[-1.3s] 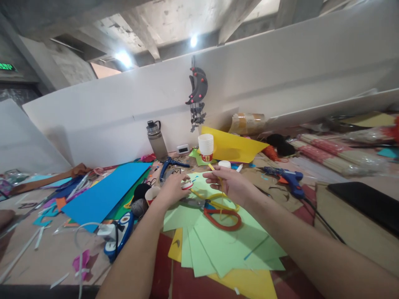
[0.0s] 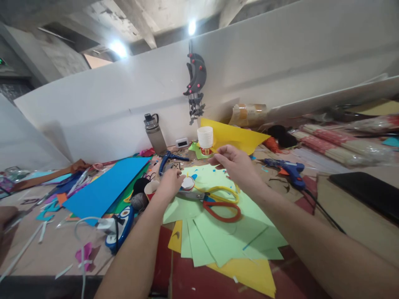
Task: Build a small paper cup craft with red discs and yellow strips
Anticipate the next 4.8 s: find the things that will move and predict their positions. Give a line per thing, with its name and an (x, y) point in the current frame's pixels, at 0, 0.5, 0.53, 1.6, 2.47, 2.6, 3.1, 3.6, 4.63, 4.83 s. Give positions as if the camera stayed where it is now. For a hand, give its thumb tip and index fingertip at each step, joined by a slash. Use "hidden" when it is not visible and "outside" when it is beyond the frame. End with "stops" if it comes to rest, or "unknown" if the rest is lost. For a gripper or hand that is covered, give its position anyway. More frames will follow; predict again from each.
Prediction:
white paper cup base with red rim: (187, 183) (187, 183) (187, 183) (185, 169) stops
long yellow paper strip: (208, 159) (198, 166) (198, 166) (198, 186) (193, 187) stops
left hand: (184, 174)/(184, 177) (189, 178)/(187, 171) (189, 177)/(187, 170) (187, 167)/(187, 164) (188, 166)/(187, 163) (187, 166)/(187, 163) (186, 165)/(185, 162) (188, 165)/(186, 161) (187, 165)/(184, 161) (186, 164)/(182, 161)
right hand: (215, 154)/(217, 156) (208, 169)/(208, 173) (208, 168)/(208, 172) (205, 176)/(206, 181) (230, 184)/(225, 180) (232, 189)/(223, 187) (224, 181)/(220, 184) (212, 186)/(208, 186) unknown

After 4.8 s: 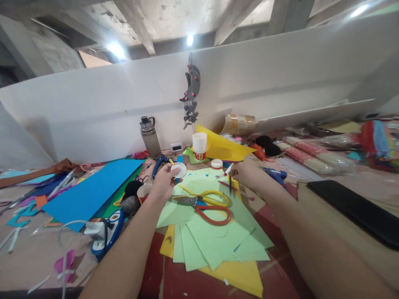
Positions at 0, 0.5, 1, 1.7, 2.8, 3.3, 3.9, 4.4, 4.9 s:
blue hot glue gun: (277, 175) (277, 175) (277, 175) (277, 175) hidden (246, 139) (216, 162) (213, 166) (213, 166)
right hand: (235, 176)/(233, 178) (228, 167)/(227, 170) (212, 202)/(209, 203) (225, 165)/(222, 168) unknown

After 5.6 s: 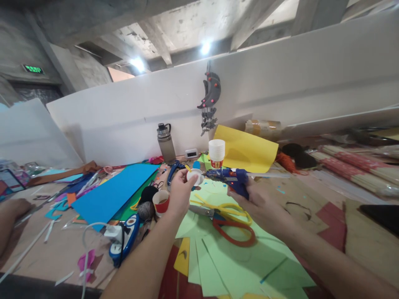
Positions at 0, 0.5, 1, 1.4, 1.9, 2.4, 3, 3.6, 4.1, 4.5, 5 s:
white paper cup base with red rim: (195, 178) (196, 178) (195, 178) (196, 178) (196, 177) (195, 178) (196, 177) (195, 177) (193, 176) (189, 174) (182, 172)
blue hot glue gun: (234, 178) (233, 178) (233, 179) (233, 179) (233, 179) (236, 177) (236, 177) (238, 176) (244, 187) (248, 193) (248, 193)
left hand: (198, 174)/(193, 170) (198, 174)/(194, 171) (198, 174)/(194, 171) (198, 174)/(194, 171) (198, 174)/(194, 171) (197, 174)/(194, 171) (197, 174)/(195, 172) (197, 174)/(194, 172) (196, 172)/(192, 169) (192, 171)/(188, 168) (185, 169)/(182, 166)
right hand: (232, 189)/(231, 185) (232, 189)/(230, 183) (232, 189)/(230, 184) (232, 189)/(231, 184) (232, 189)/(230, 184) (235, 187)/(235, 189) (234, 188)/(234, 188) (235, 188)/(238, 192) unknown

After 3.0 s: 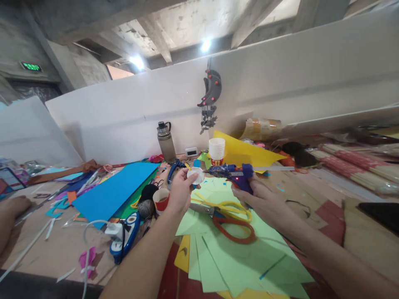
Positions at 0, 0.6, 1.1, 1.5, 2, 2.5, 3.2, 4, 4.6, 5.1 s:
white paper cup base with red rim: (196, 175) (195, 175) (193, 174) (189, 173) (182, 170) (184, 170) (188, 173) (185, 172) stops
blue hot glue gun: (237, 174) (238, 174) (251, 182) (259, 187) stops
long yellow paper strip: (203, 199) (203, 199) (203, 199) (203, 199) (203, 199) (203, 199) (203, 199) (211, 191) (218, 184) (211, 206)
short yellow paper strip: hidden hidden hidden hidden hidden hidden (230, 166) (230, 183) (231, 196) (220, 191)
left hand: (197, 172)/(195, 170) (197, 172)/(194, 170) (196, 170)/(192, 168) (192, 169)/(188, 167) (185, 167)/(182, 165) (186, 167)/(182, 165) (192, 171)/(187, 168) (188, 169)/(184, 167) stops

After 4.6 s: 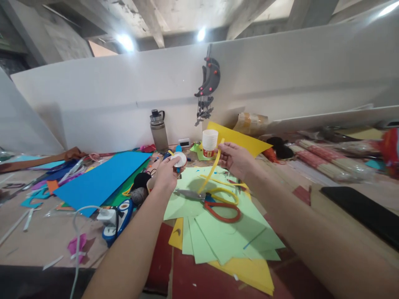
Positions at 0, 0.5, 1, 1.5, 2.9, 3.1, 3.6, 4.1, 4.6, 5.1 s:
white paper cup base with red rim: (179, 159) (179, 160) (181, 161) (187, 164) (198, 169) (198, 169) (198, 169) (199, 167) (194, 168) (195, 169)
long yellow paper strip: (211, 170) (204, 191) (205, 210) stops
short yellow paper strip: (221, 182) (211, 179) (204, 176) (206, 162) (206, 165) (205, 166) (206, 166) (207, 165) (217, 166) (210, 167)
left hand: (181, 157)/(178, 155) (181, 157)/(177, 155) (184, 158)/(181, 157) (191, 162)/(188, 159) (202, 168)/(198, 161) (202, 169)/(198, 162) (201, 168)/(198, 161) (203, 168)/(199, 160) (198, 166)/(194, 160) (200, 167)/(196, 162)
right hand: (219, 146)/(220, 147) (203, 165)/(205, 168) (208, 178)/(208, 179) (210, 162)/(210, 163) (208, 166)/(210, 169) (208, 167)/(210, 169) (208, 167)/(210, 169) (210, 167)/(211, 169) (209, 163)/(209, 164) (207, 165)/(205, 164)

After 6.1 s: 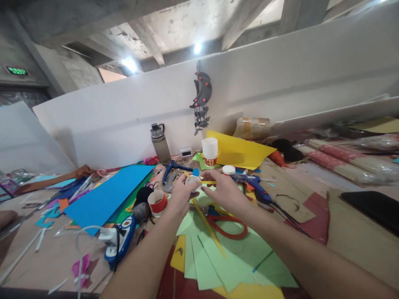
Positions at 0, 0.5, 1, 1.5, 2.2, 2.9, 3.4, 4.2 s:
left hand: (201, 180)/(195, 175) (200, 180)/(195, 176) (198, 178)/(196, 175) (202, 181)/(196, 173) (196, 176)/(196, 176) (189, 170)/(193, 172) stops

